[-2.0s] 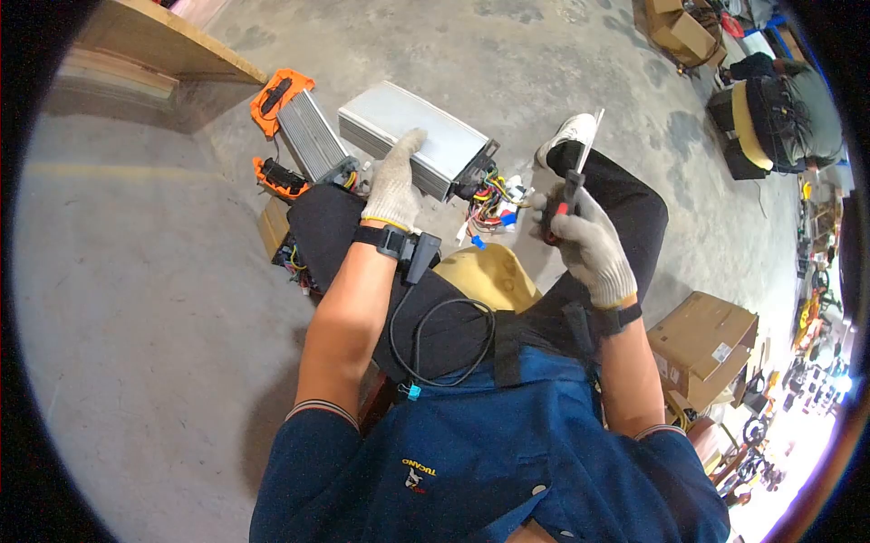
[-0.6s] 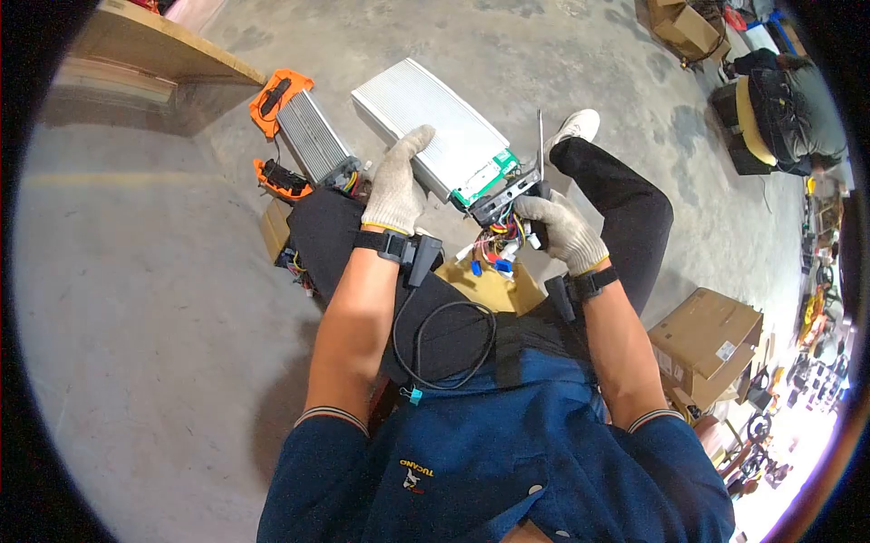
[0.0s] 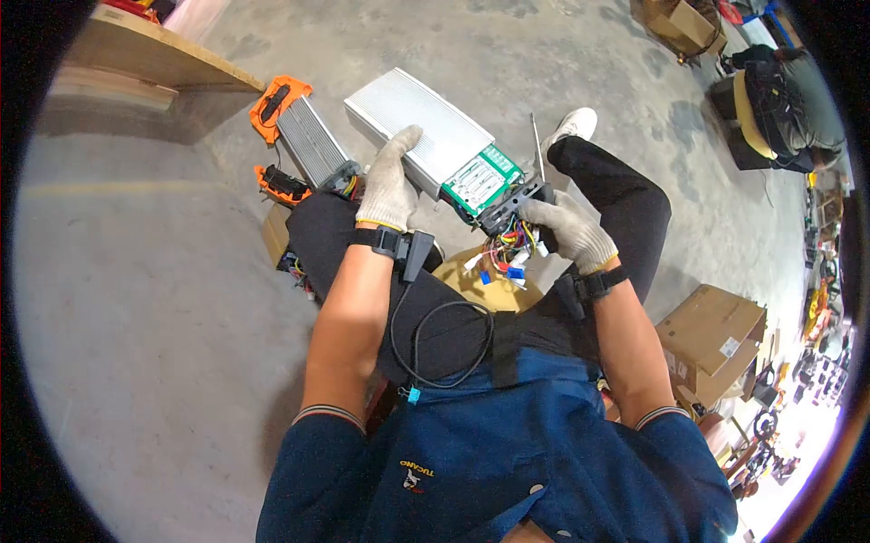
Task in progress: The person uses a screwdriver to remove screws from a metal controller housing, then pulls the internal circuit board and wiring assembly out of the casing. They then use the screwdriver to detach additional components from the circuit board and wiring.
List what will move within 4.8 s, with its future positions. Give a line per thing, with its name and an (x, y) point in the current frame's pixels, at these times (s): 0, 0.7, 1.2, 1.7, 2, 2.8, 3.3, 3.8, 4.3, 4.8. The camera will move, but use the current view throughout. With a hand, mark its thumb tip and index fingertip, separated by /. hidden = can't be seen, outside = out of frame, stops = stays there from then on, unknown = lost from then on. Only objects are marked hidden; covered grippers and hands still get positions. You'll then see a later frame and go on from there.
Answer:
silver aluminum controller housing: (417, 130) (389, 138) (394, 144) (407, 137) (422, 100) (476, 76) (474, 74) (470, 81) stops
green circuit board with wiring assembly: (491, 193) (485, 186) (542, 162) (528, 161) (529, 153) (523, 155) (528, 147) (532, 129) (539, 156) (530, 169)
screwdriver with black and red handle: (544, 186) (587, 198) (601, 180) (568, 170) (566, 173) (561, 183) (564, 176) (579, 161) (592, 189) (589, 190)
left hand: (418, 126)/(419, 121) (380, 124)/(388, 123) (359, 129)/(384, 130) (398, 118)/(402, 124) (439, 109)/(415, 107) (465, 89)/(454, 74) (459, 87)/(436, 64) (495, 124)/(483, 119) (510, 185)/(506, 168) (496, 194)/(495, 181)
right hand: (519, 209)/(509, 210) (559, 224)/(542, 197) (572, 178)/(564, 181) (541, 171)/(537, 168) (542, 172)/(531, 171) (535, 178)/(528, 189) (540, 170)/(529, 182) (556, 162)/(541, 164) (564, 191)/(549, 188) (558, 196)/(546, 195)

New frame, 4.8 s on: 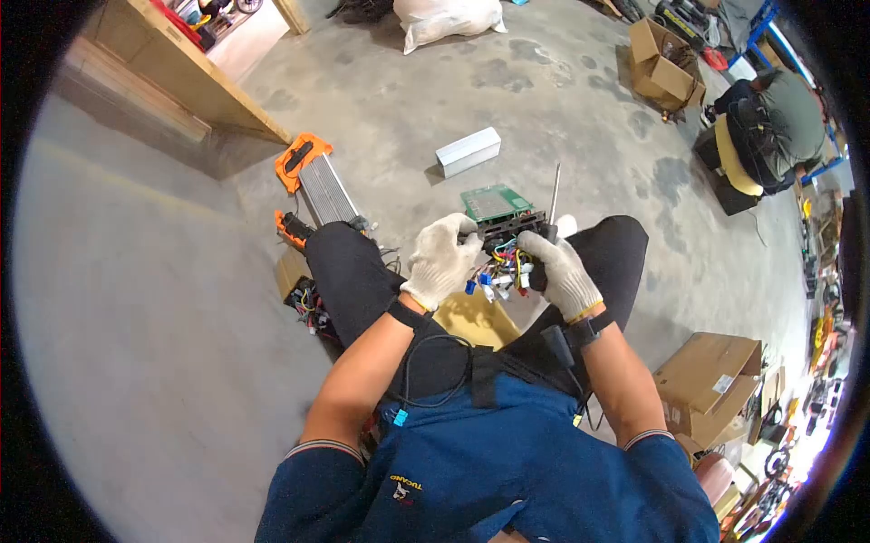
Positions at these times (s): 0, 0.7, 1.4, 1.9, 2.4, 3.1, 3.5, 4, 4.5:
green circuit board with wiring assembly: (500, 213) (510, 212) (513, 215) (513, 216) (527, 212) (547, 215) (551, 212) (500, 197) (462, 231)
screwdriver with black and red handle: (551, 228) (551, 228) (552, 229) (550, 229) (563, 228) (580, 229) (584, 226) (548, 224) (507, 271)
left hand: (473, 234)/(472, 224) (484, 233)/(483, 225) (484, 230)/(484, 223) (484, 230)/(476, 227) (464, 226)/(464, 227) (465, 237)/(467, 238) (457, 225)/(459, 226) (473, 199)/(476, 220) (454, 201)/(466, 221)
right hand: (523, 234)/(515, 235) (526, 233)/(521, 239) (528, 230)/(521, 238) (527, 231)/(520, 243) (536, 226)/(531, 231) (555, 222)/(555, 225) (565, 214)/(559, 218) (522, 240)/(520, 235) (505, 283)/(509, 270)

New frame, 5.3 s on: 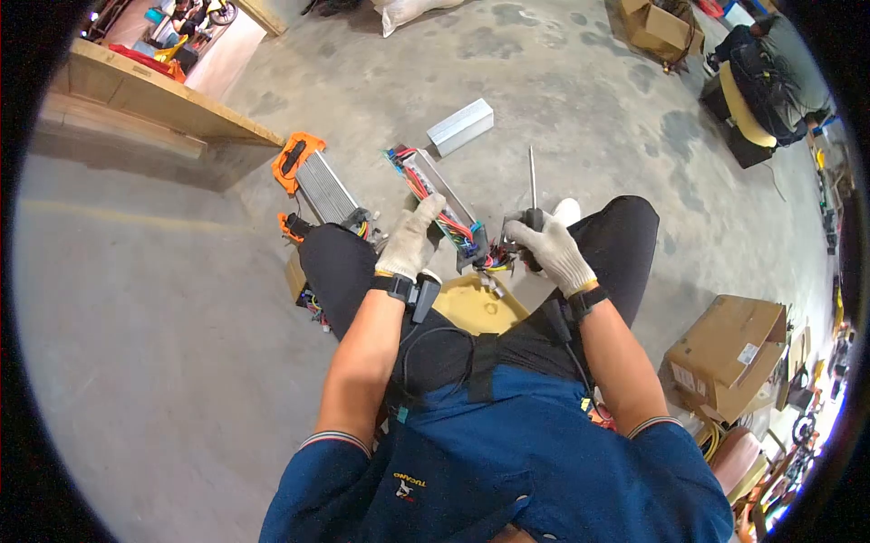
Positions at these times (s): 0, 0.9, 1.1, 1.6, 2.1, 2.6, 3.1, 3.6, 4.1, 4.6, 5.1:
green circuit board with wiring assembly: (439, 206) (474, 181) (516, 205) (516, 270) (520, 242) (500, 227) (502, 233) (507, 232) (503, 234) (499, 228) (478, 227)
screwdriver with black and red handle: (534, 212) (524, 217) (535, 271) (494, 183) (541, 209) (531, 206) (532, 207) (535, 204) (533, 206) (526, 205) (498, 217)
left hand: (438, 198)/(438, 186) (496, 224)/(457, 149) (509, 255)/(492, 154) (505, 271)/(544, 243) (488, 261)/(522, 204) (503, 225)/(504, 225) (480, 203)/(509, 212) (461, 190)/(497, 215) (459, 194)/(491, 208) (482, 189)/(514, 195) (455, 185)/(493, 195)
right hand: (509, 226)/(512, 229) (511, 212)/(498, 233) (521, 216)/(498, 226) (534, 223)/(498, 215) (550, 218)/(507, 221) (506, 227)/(517, 188) (513, 223)/(508, 198) (518, 219)/(511, 198) (516, 223)/(504, 203) (501, 228)/(537, 186) (496, 234)/(503, 198)

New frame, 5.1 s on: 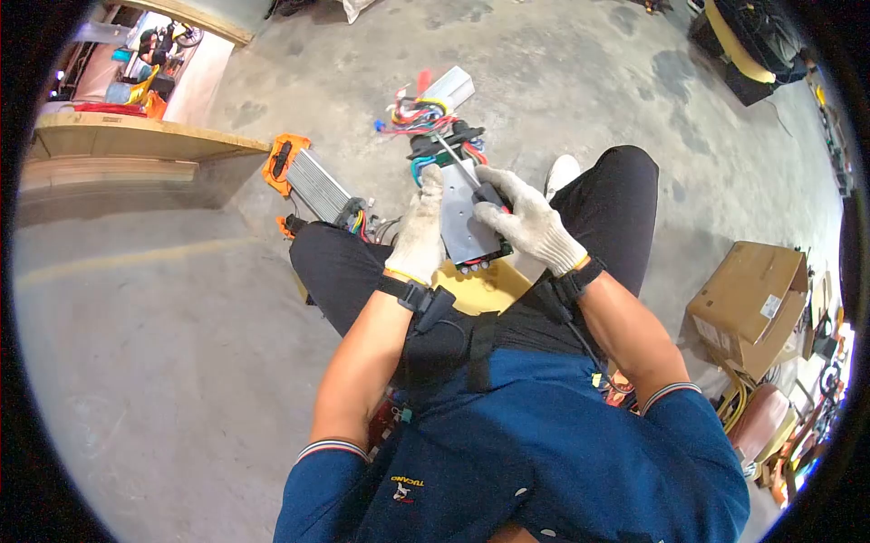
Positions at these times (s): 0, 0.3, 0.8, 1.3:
green circuit board with wiring assembly: (459, 205) (444, 211) (423, 196) (421, 204)
screwdriver with black and red handle: (480, 191) (463, 201) (489, 199) (498, 188)
left hand: (425, 166)/(471, 168) (409, 175)/(454, 179) (360, 165)/(412, 161) (357, 172)/(415, 168)
right hand: (479, 209)/(483, 169) (467, 222)/(458, 187) (485, 214)/(485, 195) (501, 227)/(504, 194)

